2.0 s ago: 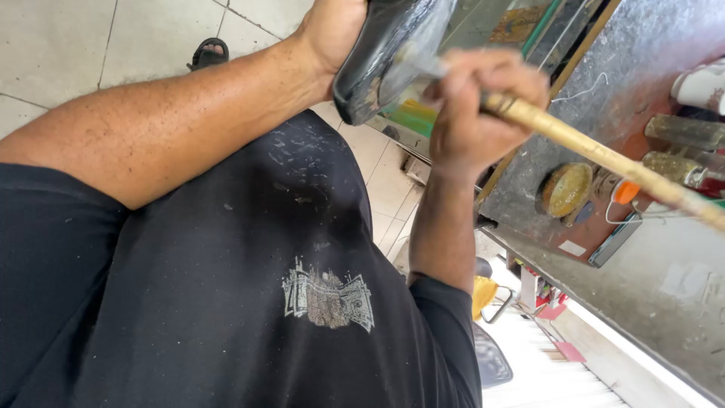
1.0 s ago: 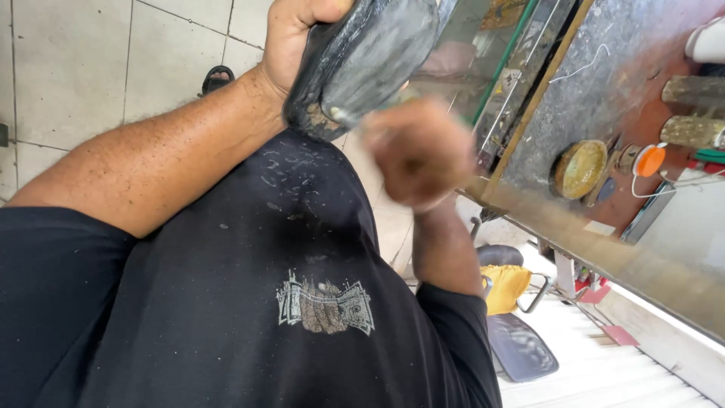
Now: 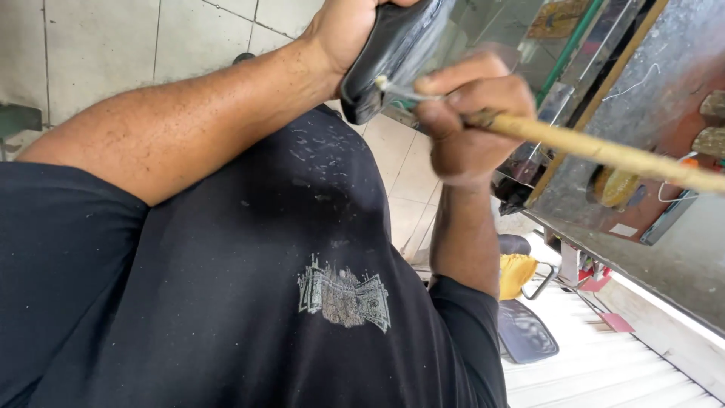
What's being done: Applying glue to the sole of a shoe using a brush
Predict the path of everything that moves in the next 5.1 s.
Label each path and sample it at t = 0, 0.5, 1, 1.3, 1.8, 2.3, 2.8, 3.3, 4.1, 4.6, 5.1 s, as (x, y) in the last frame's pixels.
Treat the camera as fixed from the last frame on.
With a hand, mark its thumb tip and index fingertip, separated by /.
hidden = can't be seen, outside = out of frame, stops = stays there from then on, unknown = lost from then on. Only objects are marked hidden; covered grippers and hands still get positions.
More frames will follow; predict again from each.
long wooden-handled brush: (566, 139) (511, 204) (603, 190) (608, 138) (614, 110) outside outside outside outside outside (675, 189)
black leather shoe with dark sole patch: (402, 34) (386, 35) (404, 24) (341, 58) outside outside outside outside outside hidden hidden
black leather shoe with light grey sole patch: hidden hidden hidden hidden hidden hidden outside outside outside outside (447, 81)
left hand: (409, 7)/(399, 18) (381, 0)/(381, 13) outside/(429, 1) outside/(445, 35) outside outside outside unknown
right hand: (444, 86)/(456, 110) (372, 108)/(390, 130) (395, 125)/(405, 128) (481, 144)/(515, 115) (490, 104)/(561, 56) (638, 58)/(681, 87) outside outside outside outside (603, 173)/(606, 171)

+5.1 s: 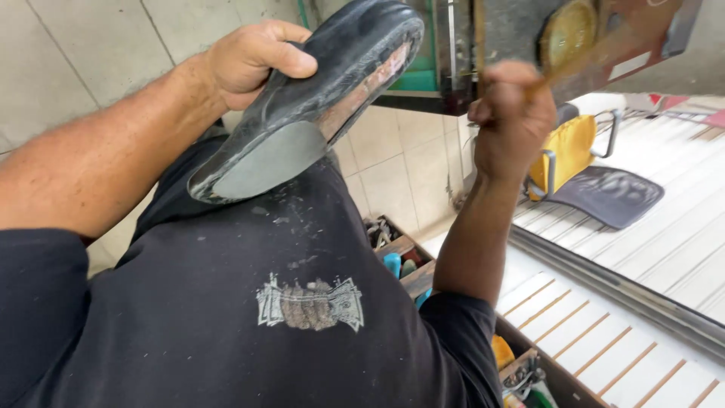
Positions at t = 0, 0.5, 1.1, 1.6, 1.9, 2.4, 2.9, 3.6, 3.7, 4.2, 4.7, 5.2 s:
long wooden-handled brush: (578, 62) (665, 147) (696, 46) (654, 127) (625, 109) (633, 90) (616, 147) (658, 90) (656, 88) (658, 101) (623, 129) (628, 132)
black leather shoe with light grey sole patch: (312, 102) (399, 148) (436, 123) (449, 108) (442, 109) (442, 109) (444, 111) (441, 108) (440, 108) (443, 107) stops
left hand: (308, 70)/(328, 69) (402, 131)/(412, 113) (440, 108)/(431, 92) (451, 93)/(421, 92) (442, 93)/(417, 92) (443, 94)/(414, 93) (448, 90)/(424, 89) (440, 92)/(409, 92) (440, 92)/(409, 93) (444, 92)/(416, 91) (452, 90)/(422, 89) (452, 90)/(423, 89)
right hand: (501, 87)/(502, 84) (592, 89)/(603, 93) (607, 38)/(620, 41) (634, 76)/(625, 86) (572, 85)/(587, 79) (564, 59)/(575, 59) (527, 114)/(541, 117) (567, 48)/(591, 51) (568, 52)/(593, 53) (554, 69)/(585, 70) (527, 120)/(550, 120) (530, 110)/(555, 115)

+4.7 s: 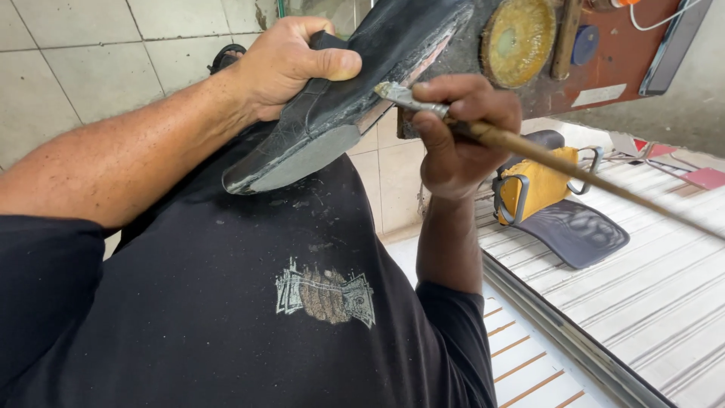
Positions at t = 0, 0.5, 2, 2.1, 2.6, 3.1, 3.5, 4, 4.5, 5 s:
long wooden-handled brush: (538, 155) (547, 162) (632, 97) (589, 115) (683, 76) (613, 132) (538, 153) (562, 137) (525, 190) (502, 247)
black leather shoe with light grey sole patch: (353, 88) (352, 88) (349, 87) (350, 83) (349, 81) (358, 73) (366, 62) (368, 62) (366, 63) (367, 69)
left hand: (357, 66)/(324, 58) (356, 65)/(324, 58) (349, 61)/(310, 55) (341, 53)/(319, 48) (292, 96)/(365, 80) (323, 82)/(363, 45) (338, 92)/(367, 42) (342, 85)/(359, 51) (350, 84)/(368, 47) (358, 86)/(366, 48)
right hand: (420, 118)/(450, 124) (431, 106)/(461, 119) (477, 62)/(492, 62) (434, 109)/(451, 104) (531, 49)/(544, 46) (579, 73)/(571, 90) (453, 129)/(459, 122) (437, 83)/(455, 93) (404, 119)/(428, 125) (383, 149)/(404, 159)

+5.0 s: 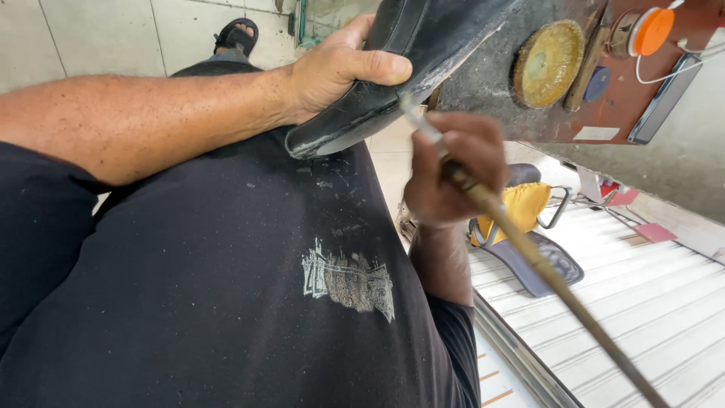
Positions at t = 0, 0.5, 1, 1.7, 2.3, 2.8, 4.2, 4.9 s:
long wooden-handled brush: (521, 244) (581, 181) (638, 140) (688, 88) (672, 98) (634, 97) (671, 141) (633, 185)
black leather shoe with light grey sole patch: (408, 57) (403, 61) (404, 55) (409, 45) (410, 43) (409, 39) (422, 28) (466, 4)
left hand: (401, 70)/(407, 37) (394, 65)/(404, 38) (387, 61)/(407, 34) (383, 58)/(410, 25) (378, 58)/(402, 27) (382, 58)/(406, 35) (383, 34)/(424, 57) (453, 16)/(461, 61)
right hand: (419, 134)/(439, 147) (470, 96)/(484, 110) (544, 28)/(568, 37) outside/(595, 2) (539, 17)/(559, 24) (504, 47)/(526, 50) (559, 79)/(571, 80) (631, 137)/(607, 124)

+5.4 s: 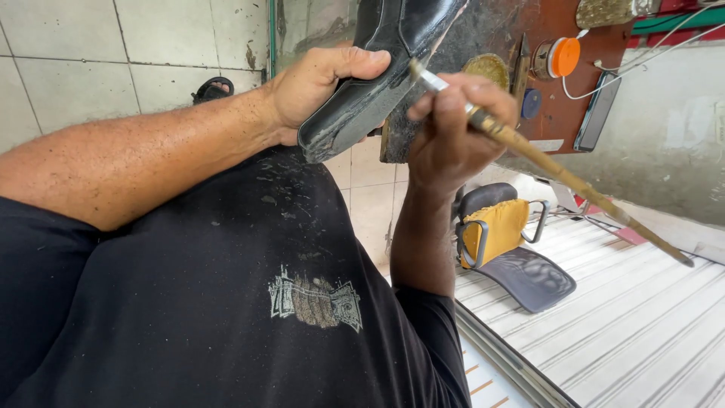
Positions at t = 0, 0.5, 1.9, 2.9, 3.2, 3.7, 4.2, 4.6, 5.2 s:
long wooden-handled brush: (542, 161) (481, 251) (579, 148) (525, 193) (554, 182) (531, 188) (557, 170) (559, 171) (604, 146)
black leather shoe with light grey sole patch: (391, 51) (394, 56) (336, 89) (340, 107) (339, 106) (338, 99) (340, 105) (338, 105) (329, 116)
left hand: (383, 58)/(396, 99) (401, 52)/(402, 92) (297, 100)/(351, 109) (290, 126)/(339, 112) (290, 125)/(337, 114) (292, 125)/(346, 105) (290, 122)/(339, 108) (290, 121)/(338, 108) (276, 121)/(330, 120)
right hand: (448, 94)/(456, 101) (370, 153)/(389, 167) (484, 71)/(497, 75) (432, 109)/(430, 117) (434, 101)/(435, 109) (404, 119)/(409, 133) (453, 86)/(455, 97) (427, 86)/(433, 114) (487, 102)/(493, 103)

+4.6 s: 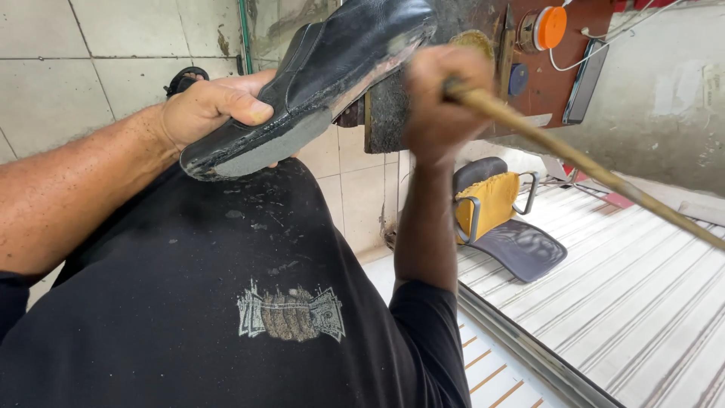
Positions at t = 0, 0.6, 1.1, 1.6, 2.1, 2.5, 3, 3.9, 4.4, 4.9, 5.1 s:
long wooden-handled brush: (555, 147) (600, 113) (592, 158) (519, 120) (497, 150) (476, 173) (540, 136) (554, 136) (515, 166) (571, 124) (581, 92)
black leather shoe with light grey sole patch: (317, 88) (308, 102) (300, 76) (302, 76) (307, 67) (311, 73) (304, 76) (308, 71) (311, 70) (305, 75) (304, 73)
left hand: (265, 111)/(318, 91) (249, 113)/(310, 107) (242, 99)/(308, 77) (242, 101)/(301, 88) (242, 99)/(305, 84) (246, 100)/(308, 79) (241, 101)/(306, 80) (247, 102)/(309, 83) (251, 99)/(307, 81) (248, 99)/(310, 84) (241, 101)/(306, 79)
right hand: (411, 62)/(420, 93) (476, 74)/(483, 75) (522, 78)/(521, 83) (454, 49)/(461, 46) (404, 71)/(418, 75) (370, 105)/(380, 108) (433, 44)/(441, 49) (434, 48)/(447, 49) (375, 102)/(380, 103) (454, 38)/(468, 40) (459, 34)/(473, 35)

